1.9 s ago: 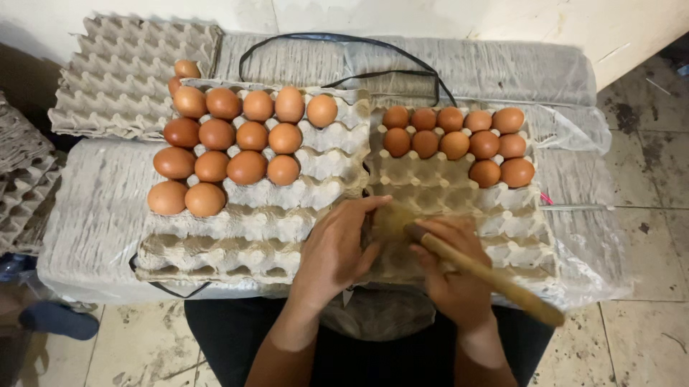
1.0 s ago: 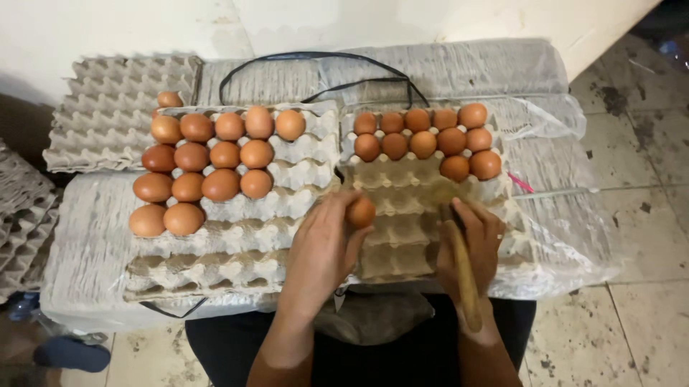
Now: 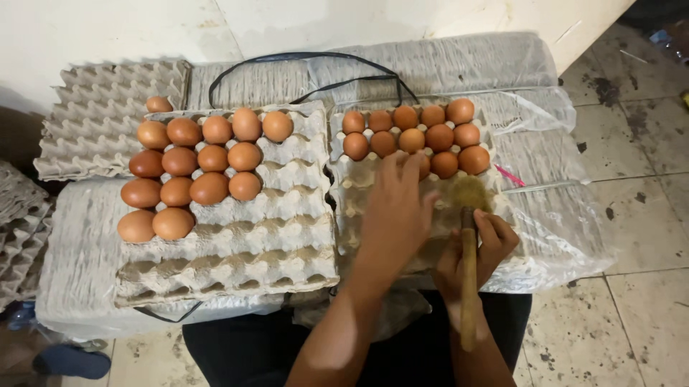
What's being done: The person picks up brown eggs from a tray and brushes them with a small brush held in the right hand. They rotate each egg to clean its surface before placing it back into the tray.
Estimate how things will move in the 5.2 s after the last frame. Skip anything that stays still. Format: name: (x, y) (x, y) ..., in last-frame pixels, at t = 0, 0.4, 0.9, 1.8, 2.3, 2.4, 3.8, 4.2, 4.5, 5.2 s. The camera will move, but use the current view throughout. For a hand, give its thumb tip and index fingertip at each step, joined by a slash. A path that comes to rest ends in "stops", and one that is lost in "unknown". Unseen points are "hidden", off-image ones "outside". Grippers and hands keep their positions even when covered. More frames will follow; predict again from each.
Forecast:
wooden-handled brush: (469, 260) (463, 257) (457, 254) (453, 252) (451, 251) (451, 251) (452, 272) (436, 245) (438, 247) (426, 272)
brown egg: (244, 186) hidden hidden (327, 205) (334, 206) (334, 209) (338, 217) (334, 215) (339, 217) (333, 211)
left hand: (438, 192)/(421, 154) (263, 210)/(270, 178) (251, 205)/(250, 179) (338, 221)/(327, 184) (349, 221)/(335, 178) (349, 224)/(340, 187) (347, 237)/(334, 191) (346, 230)/(335, 194) (348, 231)/(335, 194) (337, 223)/(328, 189)
right hand: (456, 227)/(479, 212) (447, 223)/(466, 207) (443, 224)/(457, 204) (439, 224)/(451, 205) (436, 222)/(447, 203) (437, 224)/(446, 203) (384, 250)/(394, 251) (376, 221)/(386, 204) (380, 220)/(386, 217) (362, 247)/(359, 234)

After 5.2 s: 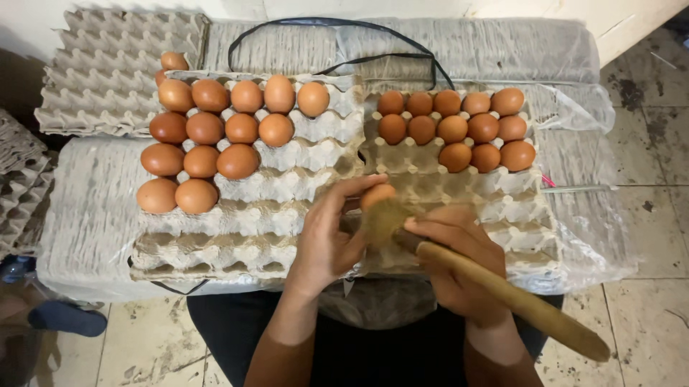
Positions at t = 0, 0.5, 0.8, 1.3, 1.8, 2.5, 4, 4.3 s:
wooden-handled brush: (482, 277) (490, 249) (493, 252) (515, 253) (498, 279) (487, 271) (497, 246) (504, 249)
left hand: (382, 214)/(377, 177) (381, 217)/(381, 178) (384, 221)/(380, 182) (395, 233)/(383, 191) (382, 222)/(378, 182) (385, 222)/(387, 182) (381, 220)/(377, 180) (387, 221)/(379, 184)
right hand: (410, 243)/(407, 229) (423, 221)/(427, 206) (425, 223)/(428, 207) (436, 231)/(446, 219) (416, 250)/(428, 228) (422, 220)/(422, 209) (422, 213)/(433, 200) (428, 217)/(437, 202)

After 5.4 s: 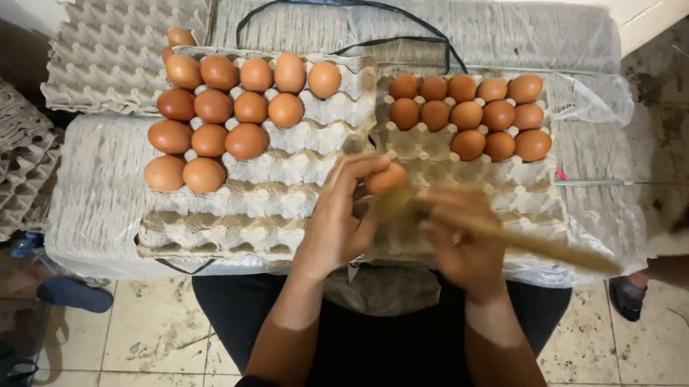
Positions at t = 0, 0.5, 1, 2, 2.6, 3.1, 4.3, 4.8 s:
wooden-handled brush: (495, 233) (458, 213) (475, 157) (479, 201) (449, 225) (444, 225) (480, 256) (470, 267)
brown egg: (386, 180) (390, 192) (436, 156) (437, 144) stops
brown egg: (203, 174) (203, 174) (203, 174) (203, 174) (203, 174) (221, 170) hidden hidden
left hand: (379, 200)/(389, 159) (399, 208)/(402, 167) (390, 199)/(385, 155) (363, 205)/(366, 187) (234, 181)/(185, 163) (243, 174)/(194, 159) (403, 204)/(403, 169) (401, 205)/(399, 169)
right hand: (421, 218)/(426, 204) (420, 200)/(419, 182) (420, 175)/(446, 140) (448, 195)/(444, 185) (432, 215)/(435, 194) (429, 212)/(433, 191) (424, 211)/(437, 207) (414, 221)/(418, 222)

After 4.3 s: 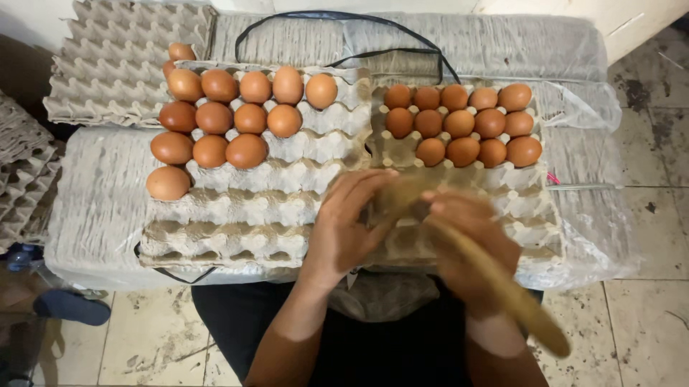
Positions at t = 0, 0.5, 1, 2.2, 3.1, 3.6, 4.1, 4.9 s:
wooden-handled brush: (474, 258) (464, 269) (492, 239) (494, 252) (491, 253) (517, 233) (427, 195) (413, 120)
brown egg: hidden hidden (381, 203) (382, 201) (379, 199) (393, 203) (401, 203) (400, 147)
left hand: (399, 209)/(398, 175) (397, 210)/(394, 175) (385, 215)/(391, 177) (387, 212)/(393, 182) (389, 215)/(391, 179) (400, 222)/(397, 190) (390, 218)/(399, 189) (367, 206)/(370, 176)
right hand: (419, 216)/(432, 211) (409, 225)/(413, 226) (434, 208)/(443, 203) (442, 217)/(450, 218) (437, 221)/(438, 214) (468, 212)/(471, 212) (390, 221)/(416, 191) (402, 157)/(423, 141)

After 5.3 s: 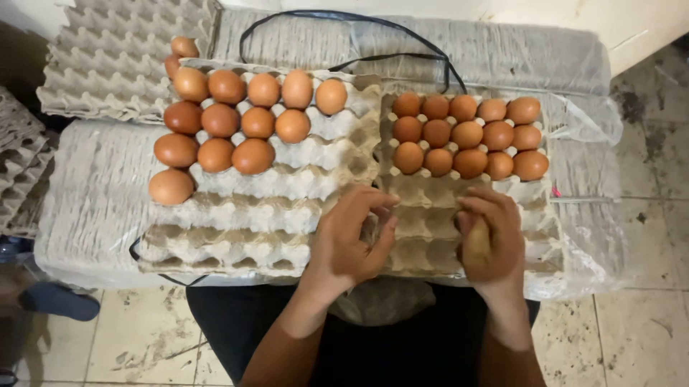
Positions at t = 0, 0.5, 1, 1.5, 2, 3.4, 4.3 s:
wooden-handled brush: (476, 239) (442, 243) (442, 248) (441, 246) (443, 246) (521, 246) (467, 252)
brown egg: (292, 126) (292, 126) (292, 126) (292, 126) hidden (416, 186) (389, 179)
left hand: (394, 217)/(400, 199) (417, 203)/(403, 162) (419, 192)/(423, 145) (412, 174)/(413, 132) (298, 141)/(313, 111) (417, 196)/(431, 150) (370, 175)/(392, 149)
right hand: (462, 211)/(461, 201) (440, 227)/(439, 208) (455, 244)/(441, 211) (446, 245)/(437, 212) (453, 244)/(438, 213) (455, 230)/(461, 227) (412, 223)/(420, 214)

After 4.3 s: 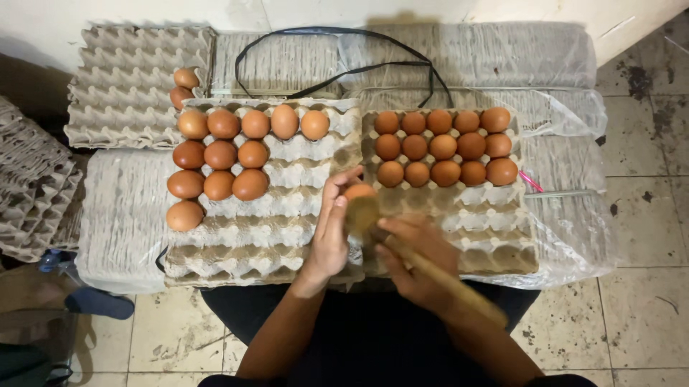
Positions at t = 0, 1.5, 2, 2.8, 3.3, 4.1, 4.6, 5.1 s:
wooden-handled brush: (422, 263) (432, 267) (451, 247) (444, 258) (438, 237) (447, 231) (448, 232) (519, 187)
brown egg: (360, 199) (363, 205) (367, 207) (388, 202) (384, 207) (377, 216) (409, 219) (501, 202)
left hand: (340, 200)/(359, 173) (354, 211)/(371, 181) (365, 219)/(378, 187) (386, 217)/(391, 174) (381, 228)/(392, 178) (391, 231)/(382, 188) (387, 249)/(380, 197) (387, 229)/(389, 207)
right hand: (376, 241)/(382, 233) (389, 248)/(393, 239) (404, 231)/(407, 216) (401, 244)/(394, 236) (424, 224)/(412, 218) (419, 227)/(415, 219) (410, 233)/(418, 201) (501, 218)/(517, 205)

